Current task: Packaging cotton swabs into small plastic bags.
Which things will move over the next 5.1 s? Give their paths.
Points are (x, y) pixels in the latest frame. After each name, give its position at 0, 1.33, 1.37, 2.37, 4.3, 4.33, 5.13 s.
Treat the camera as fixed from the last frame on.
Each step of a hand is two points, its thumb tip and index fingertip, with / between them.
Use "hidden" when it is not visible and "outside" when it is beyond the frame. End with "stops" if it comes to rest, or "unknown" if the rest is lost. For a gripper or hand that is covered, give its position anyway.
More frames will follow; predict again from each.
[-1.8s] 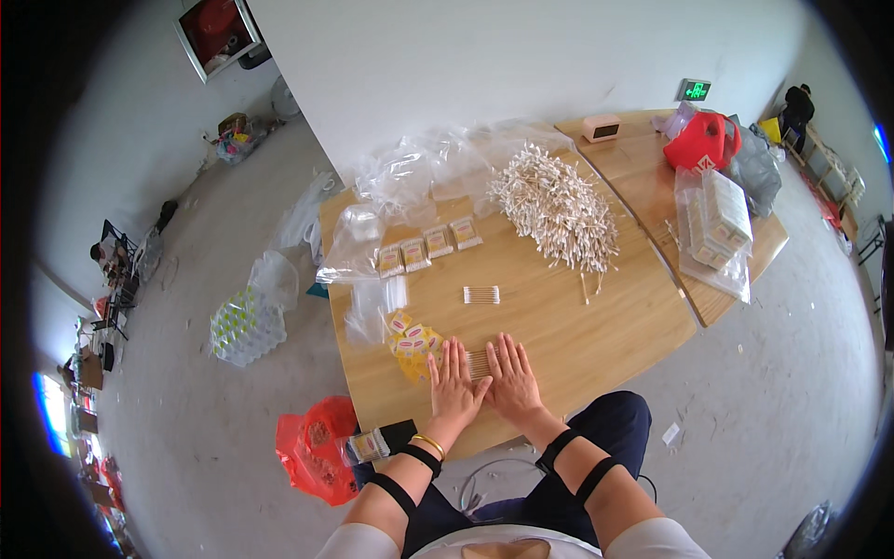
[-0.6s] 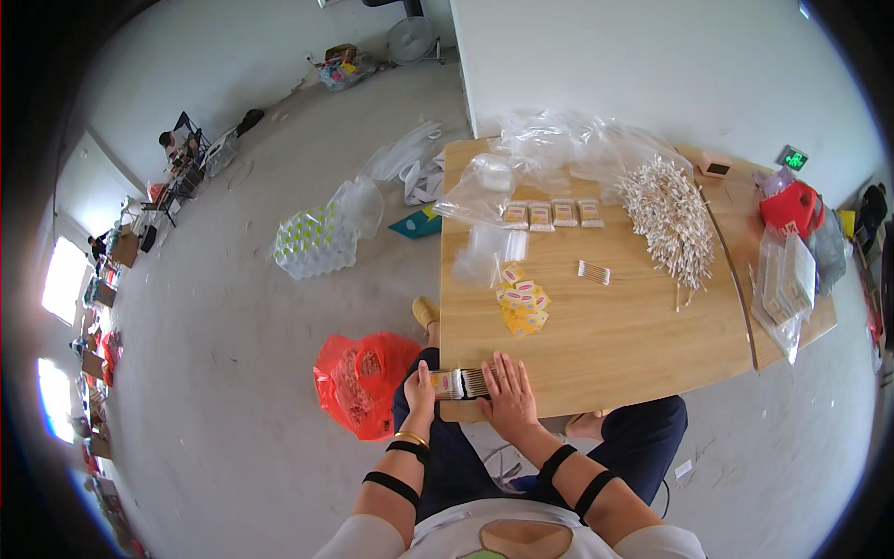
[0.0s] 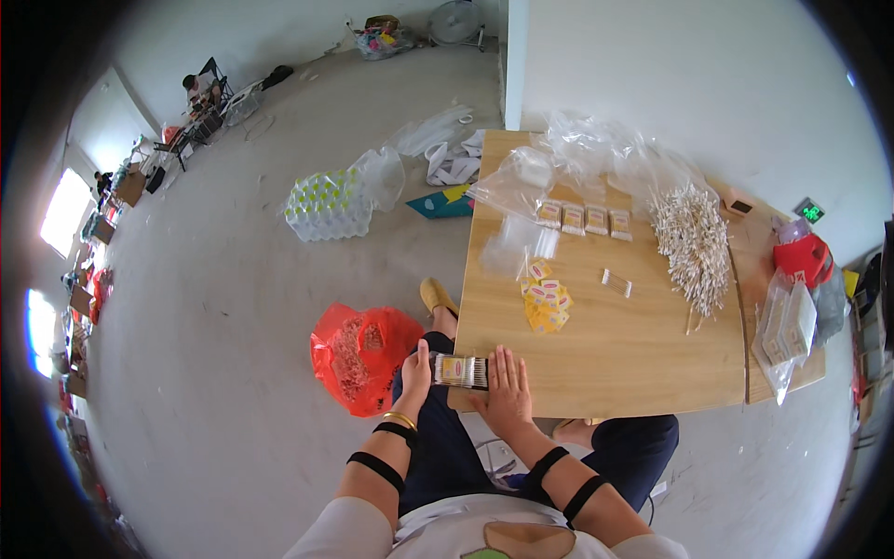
small labeled bag of cotton swabs: (451, 370) (480, 362) stops
small bunch of cotton swabs: (616, 284) (609, 289) (609, 290) (608, 342) (617, 340) (616, 340) (604, 341)
left hand: (425, 339)/(433, 364) (609, 304)/(609, 270) (609, 304)/(609, 270) (607, 371)/(609, 331) (614, 356)/(614, 319) (613, 356)/(614, 319) (608, 362)/(593, 317)
right hand: (467, 397)/(493, 354) (683, 331)/(692, 330) (685, 331)/(692, 331) (666, 293)/(681, 297) (656, 320)/(662, 314) (658, 322)/(665, 314) (589, 361)/(621, 333)

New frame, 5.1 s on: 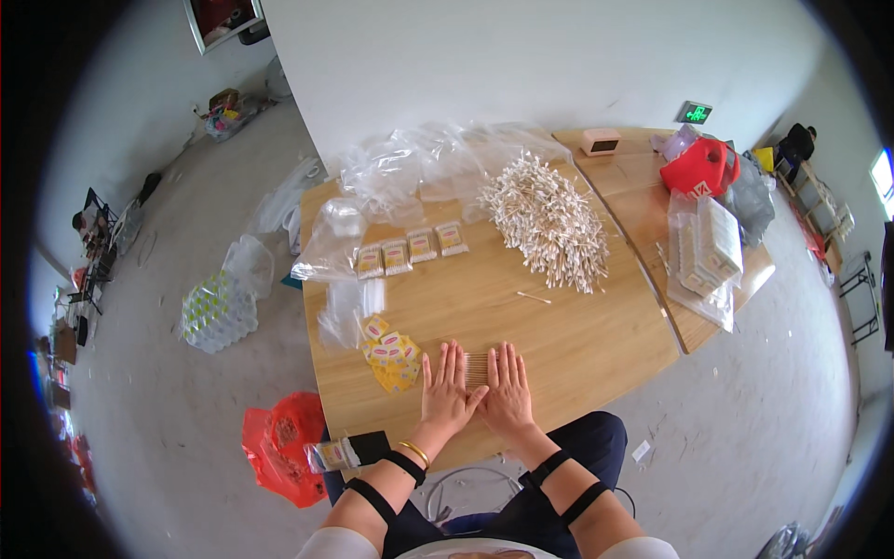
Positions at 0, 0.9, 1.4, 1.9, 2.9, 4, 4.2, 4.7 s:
small bunch of cotton swabs: (476, 369) (484, 374) (473, 373) (471, 375) (363, 443) hidden hidden hidden
left hand: (489, 388)/(458, 347) (484, 396)/(471, 358) (484, 395)/(456, 353) (389, 414)/(364, 383) (322, 422)/(344, 438) (344, 436)/(344, 436) stops
right hand: (473, 391)/(496, 350) (502, 352)/(521, 312) (470, 397)/(492, 354) (459, 400)/(480, 358) (363, 466)/(361, 425) (380, 448)/(367, 425) (365, 449)/(356, 429) (365, 452)/(360, 445)

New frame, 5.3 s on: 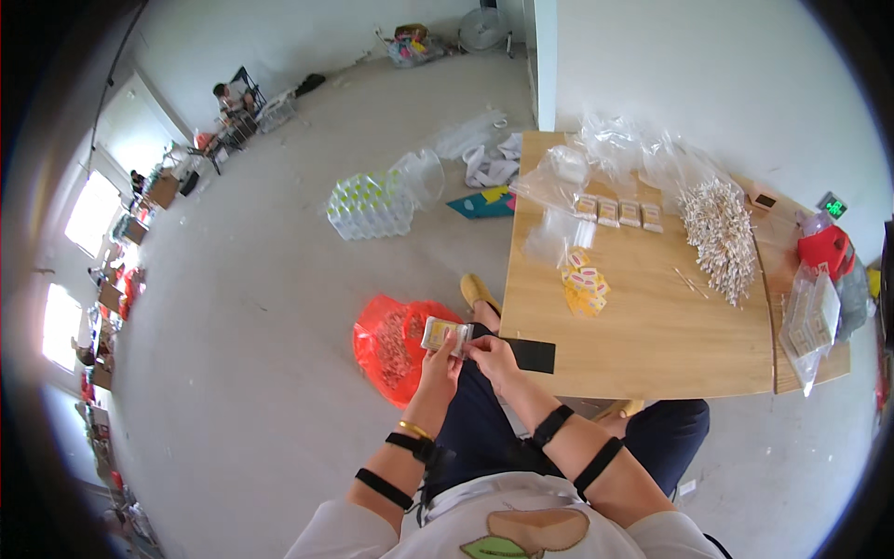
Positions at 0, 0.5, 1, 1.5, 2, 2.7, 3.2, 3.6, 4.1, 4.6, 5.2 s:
small labeled bag of cotton swabs: (446, 337) (539, 375) (627, 424) (663, 440) (668, 440) (664, 429) (649, 420) (634, 408) (622, 375) (608, 382) (626, 389)
left hand: (451, 335)/(448, 331) (524, 378)/(520, 347) (607, 418)/(612, 403) (639, 409)/(639, 395) (653, 406)/(655, 393) (652, 397)/(652, 392) (643, 391)/(639, 380) (628, 378)/(622, 371) (616, 361)/(603, 363) (607, 369)/(592, 369) (626, 401)/(622, 385)
right hand: (464, 346)/(466, 348) (562, 370)/(569, 365) (628, 424)/(631, 409) (671, 413)/(675, 397) (679, 403)/(674, 390) (675, 396)/(674, 388) (655, 391)/(658, 381) (646, 381)/(651, 372) (630, 362)/(631, 363) (610, 373)/(618, 380) (645, 365)/(642, 369)

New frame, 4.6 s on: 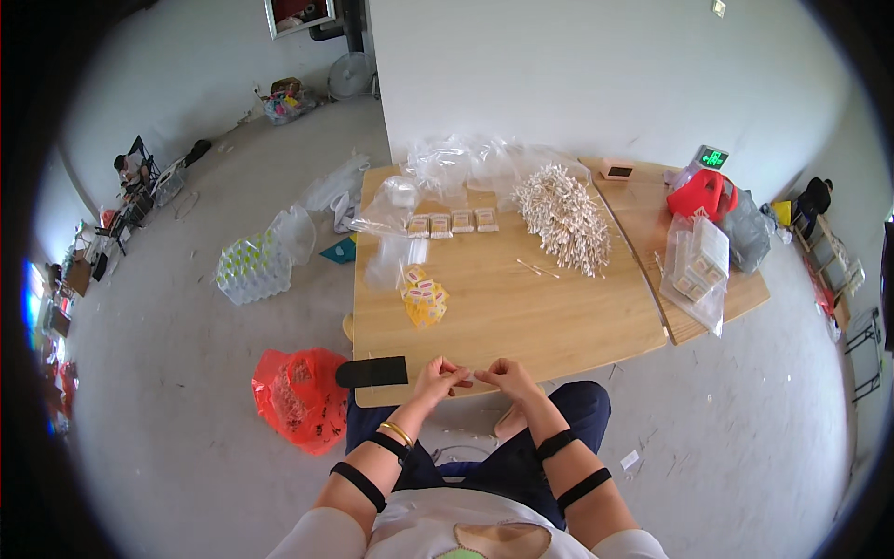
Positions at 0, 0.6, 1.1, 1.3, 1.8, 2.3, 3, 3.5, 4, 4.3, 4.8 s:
small labeled bag of cotton swabs: (471, 379) (481, 382) (475, 357) (483, 364) (496, 362) (534, 312) (517, 234) (514, 227) stops
left hand: (468, 367)/(455, 371) (492, 392)/(486, 379) (481, 365)/(491, 369) (473, 364)/(492, 369) (475, 383)/(480, 388) (421, 365)/(408, 353) (405, 352)/(390, 325) stops
right hand: (475, 371)/(488, 377) (496, 353)/(497, 359) (500, 362)/(489, 364) (514, 355)/(502, 359) (510, 367)/(503, 370) (540, 323)/(538, 328) (530, 241)/(530, 251) (526, 238)/(529, 234) (488, 241)/(493, 231) (471, 281)/(474, 260) (501, 330)/(512, 310)

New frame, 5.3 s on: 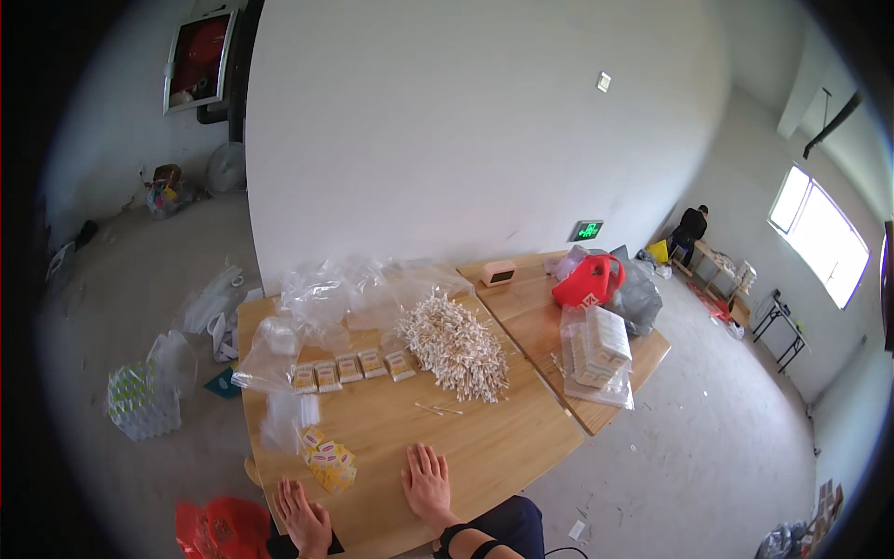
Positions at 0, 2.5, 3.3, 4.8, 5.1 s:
small empty clear plastic bag: hidden hidden hidden (282, 429) (315, 514)
left hand: (317, 510)/(297, 484) (300, 507)/(283, 483) (315, 507)/(293, 484) (283, 439)/(279, 438) (321, 510)/(312, 500)

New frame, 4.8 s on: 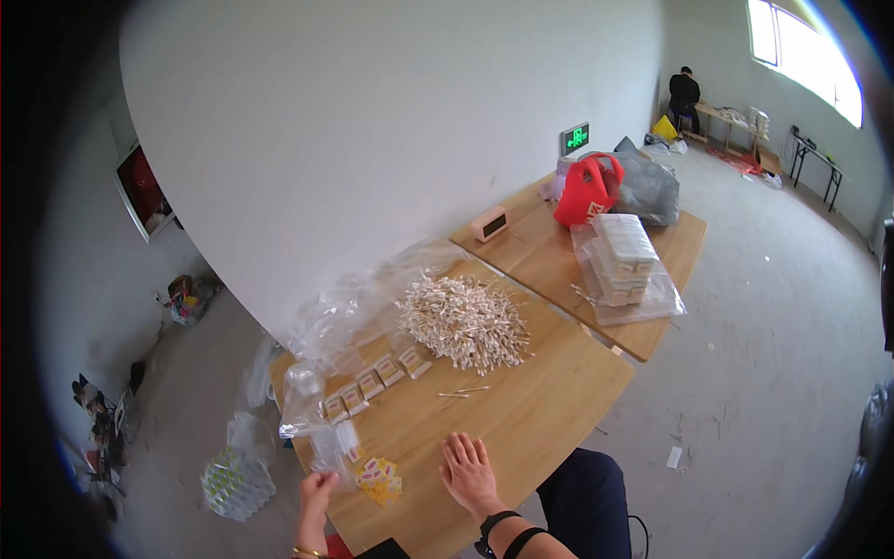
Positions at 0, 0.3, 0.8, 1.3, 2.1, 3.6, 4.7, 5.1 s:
small empty clear plastic bag: (332, 463) (387, 529) (403, 549) (397, 545) (395, 548) (402, 558) outside outside
left hand: (336, 472)/(334, 471) (389, 525)/(384, 517) (407, 534)/(404, 533) (386, 537)/(383, 538) (392, 545)/(405, 548) outside/(390, 554) outside outside
right hand: (444, 465)/(447, 441) (435, 465)/(438, 444) (405, 533)/(406, 532) (403, 532)/(406, 526) (400, 555)/(408, 544) (404, 557)/(409, 553) (449, 531)/(456, 537) (451, 526)/(458, 534)

